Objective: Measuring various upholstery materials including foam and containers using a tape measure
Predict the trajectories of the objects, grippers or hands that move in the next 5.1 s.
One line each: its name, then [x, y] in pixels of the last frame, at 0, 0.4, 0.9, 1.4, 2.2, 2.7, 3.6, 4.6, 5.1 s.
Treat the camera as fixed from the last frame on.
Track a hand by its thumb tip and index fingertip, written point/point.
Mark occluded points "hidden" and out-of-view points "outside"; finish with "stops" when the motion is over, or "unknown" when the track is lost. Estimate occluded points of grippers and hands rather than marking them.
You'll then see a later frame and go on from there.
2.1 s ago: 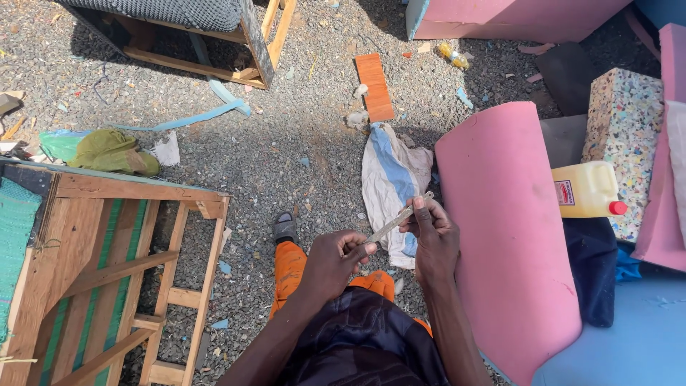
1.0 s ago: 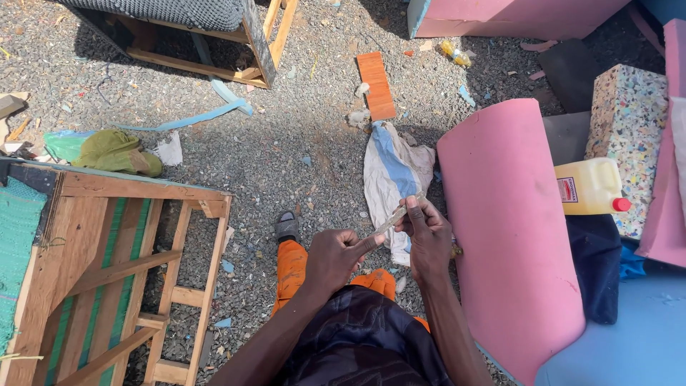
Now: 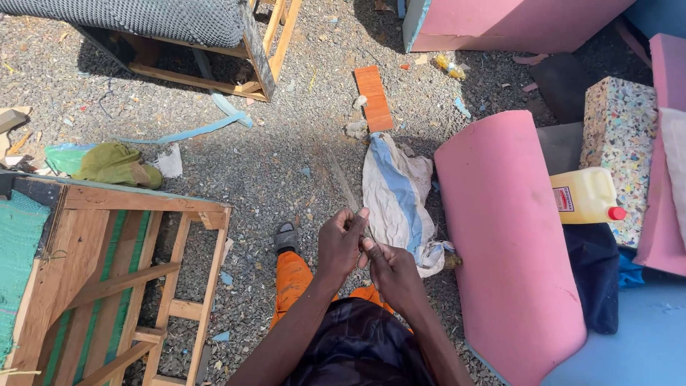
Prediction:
long thin metal blade: [350, 200] [355, 221] [359, 209] [366, 200] [370, 201] [352, 208] [372, 225] [378, 235] [373, 234]
left hand: [366, 211]/[362, 232] [304, 181]/[301, 188] [375, 215]/[368, 231] [379, 213]/[385, 220] [392, 222]/[387, 227] [387, 211]/[373, 223] [371, 210]/[370, 219] [374, 221]/[374, 233] [364, 219]/[367, 230]
right hand: [370, 240]/[361, 268] [372, 253]/[364, 282] [377, 248]/[373, 283] [381, 247]/[382, 264] [384, 246]/[383, 264] [369, 254]/[372, 272] [395, 230]/[383, 258] [390, 241]/[380, 243] [391, 235]/[382, 252]

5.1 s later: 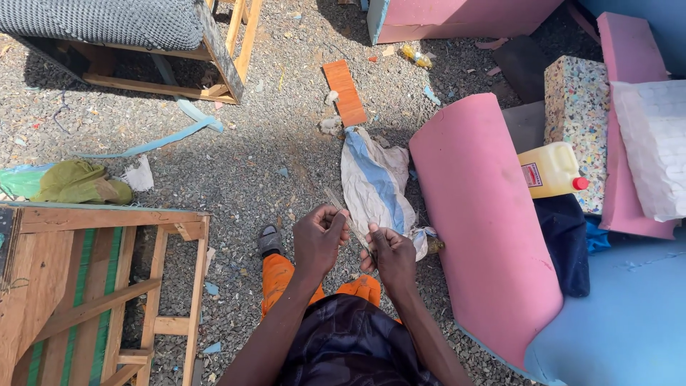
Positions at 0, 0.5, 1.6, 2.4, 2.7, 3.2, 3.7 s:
long thin metal blade: [353, 226] [358, 235] [361, 219] [342, 202] [338, 198] [348, 195] [350, 195]
left hand: [343, 213]/[346, 224] [325, 205]/[330, 214] [349, 200]/[350, 207] [363, 227]/[361, 211] [369, 219]/[368, 230] [376, 213]/[366, 226] [365, 219]/[366, 234]
right hand: [370, 226]/[363, 244] [398, 223]/[400, 221] [377, 228]/[373, 227] [378, 229]/[375, 249] [375, 234]/[375, 255] [373, 233]/[368, 246] [377, 235]/[373, 248]

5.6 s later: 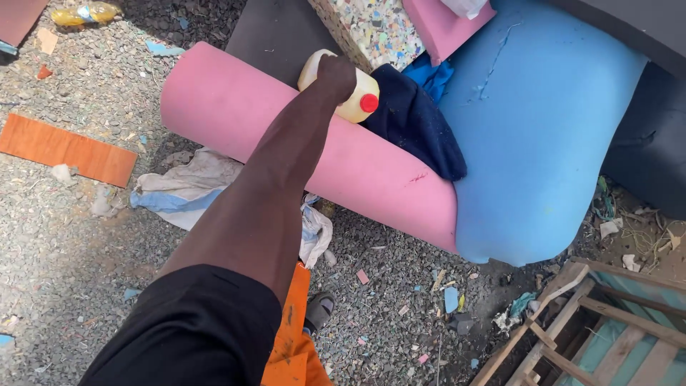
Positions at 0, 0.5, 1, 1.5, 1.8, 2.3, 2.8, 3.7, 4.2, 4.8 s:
long thin metal blade: hidden [446, 378] [498, 175] [492, 140] [466, 119] [465, 111] [461, 138] [487, 133] [498, 133] [446, 168]
yellow plastic jug: [341, 87] [389, 110] [399, 177] [401, 169] [406, 160] [410, 152] [412, 163] [430, 178] [429, 185] [431, 192]
red screw cap: [369, 103] [451, 107] [469, 194] [478, 182] [475, 180] [470, 159] [483, 172] [490, 185] [488, 193] [491, 196]
left hand: [343, 96]/[349, 78] [409, 111]/[415, 72] [426, 188]/[437, 170] [444, 193]/[437, 170] [446, 188]/[438, 164] [436, 161]/[434, 144] [445, 166]/[439, 151] [459, 191]/[460, 169] [447, 192]/[447, 172] [437, 197]/[430, 183]

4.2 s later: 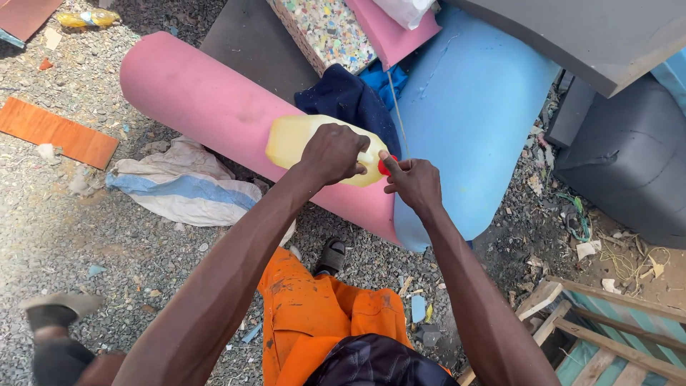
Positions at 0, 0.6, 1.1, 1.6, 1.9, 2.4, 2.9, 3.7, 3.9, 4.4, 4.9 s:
long thin metal blade: [399, 116] [356, 144] [489, 156] [455, 174] [428, 212] [423, 210] [412, 203] [404, 199] [407, 189] [397, 191] [406, 207]
yellow plastic jug: [327, 150] [325, 153] [317, 156] [315, 162] [326, 164] [340, 172] [339, 170] [340, 171] [335, 162] [334, 165] [339, 173]
red screw cap: [387, 165] [390, 168] [485, 193] stops
left hand: [361, 168]/[362, 151] [351, 171]/[344, 158] [332, 173]/[315, 164] [336, 185]/[318, 178] [357, 187]/[348, 179] [388, 196]/[384, 201] [387, 195]/[381, 201] [385, 195]/[379, 196] [370, 189]/[370, 175] [363, 193]/[365, 179] [387, 201]/[384, 206]
right hand: [381, 154]/[388, 177] [389, 175]/[386, 157] [475, 193]/[493, 192] [476, 232]/[469, 214] [470, 247]/[463, 253] [447, 228]/[443, 228] [427, 209]/[423, 218] [414, 203]/[406, 210] [430, 196]/[421, 189] [410, 197]/[408, 206] [410, 207]/[407, 221]

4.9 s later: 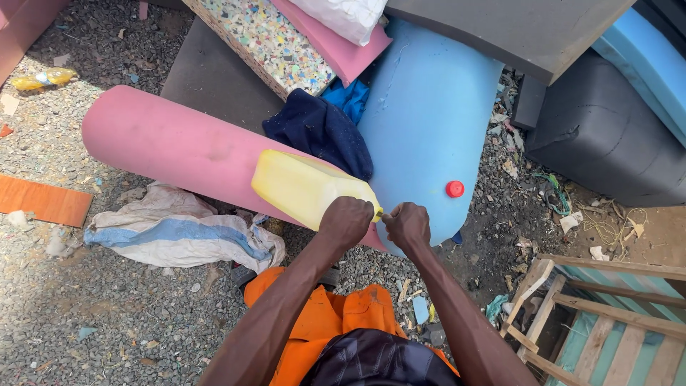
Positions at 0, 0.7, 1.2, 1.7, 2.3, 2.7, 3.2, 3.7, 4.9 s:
long thin metal blade: [383, 216] [375, 204] [400, 203] [376, 208] [380, 222] [395, 214] [392, 178] [410, 174] [417, 185]
yellow plastic jug: [314, 193] [302, 184] [298, 182] [297, 181] [297, 180] [297, 179] [297, 180] [295, 177] [296, 174]
left hand: [365, 212]/[362, 217] [334, 205]/[334, 189] [331, 199]/[330, 183] [330, 195]/[329, 179] [327, 191]/[322, 181] [323, 191]/[318, 183] [323, 193]/[318, 184] [321, 187]/[312, 180] [328, 188]/[318, 172]
right hand: [387, 215]/[386, 229] [393, 207]/[397, 218] [442, 210]/[451, 222] [386, 215]/[388, 218] [414, 242]/[413, 250] [436, 229]/[437, 239] [437, 172]/[439, 177] [469, 172]/[473, 178] [489, 182]/[495, 188]

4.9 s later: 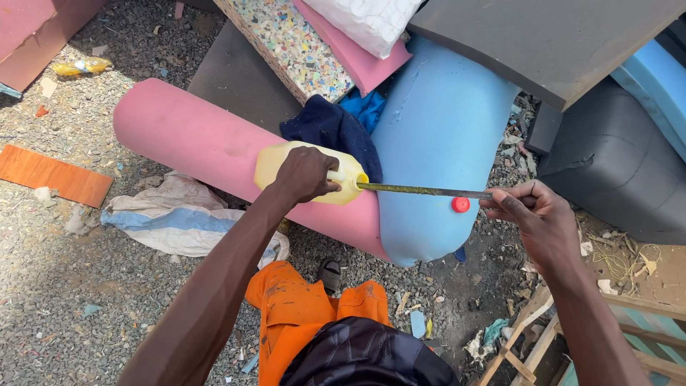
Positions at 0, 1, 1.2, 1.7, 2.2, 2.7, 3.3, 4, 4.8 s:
long thin metal blade: [427, 191] [445, 187] [418, 200] [434, 207] [452, 137] [285, 74] [272, 66] [282, 62] [286, 67]
red screw cap: [460, 204] [460, 204] [460, 204] [460, 204] [460, 204] [460, 204] [460, 204] [373, 177] [340, 155]
left hand: [340, 188]/[332, 172] [331, 183]/[322, 165] [326, 179]/[313, 165] [322, 172]/[299, 166] [325, 166]/[309, 156] [311, 144]/[314, 158] [296, 145]/[304, 163] stops
right hand: [498, 194]/[503, 200] [529, 227]/[533, 229] [487, 239]/[494, 241] [503, 254]/[507, 258] [416, 230]/[418, 218] [315, 158]/[321, 149] [400, 171]/[404, 174] [366, 183]/[370, 163] [343, 162]/[336, 146]

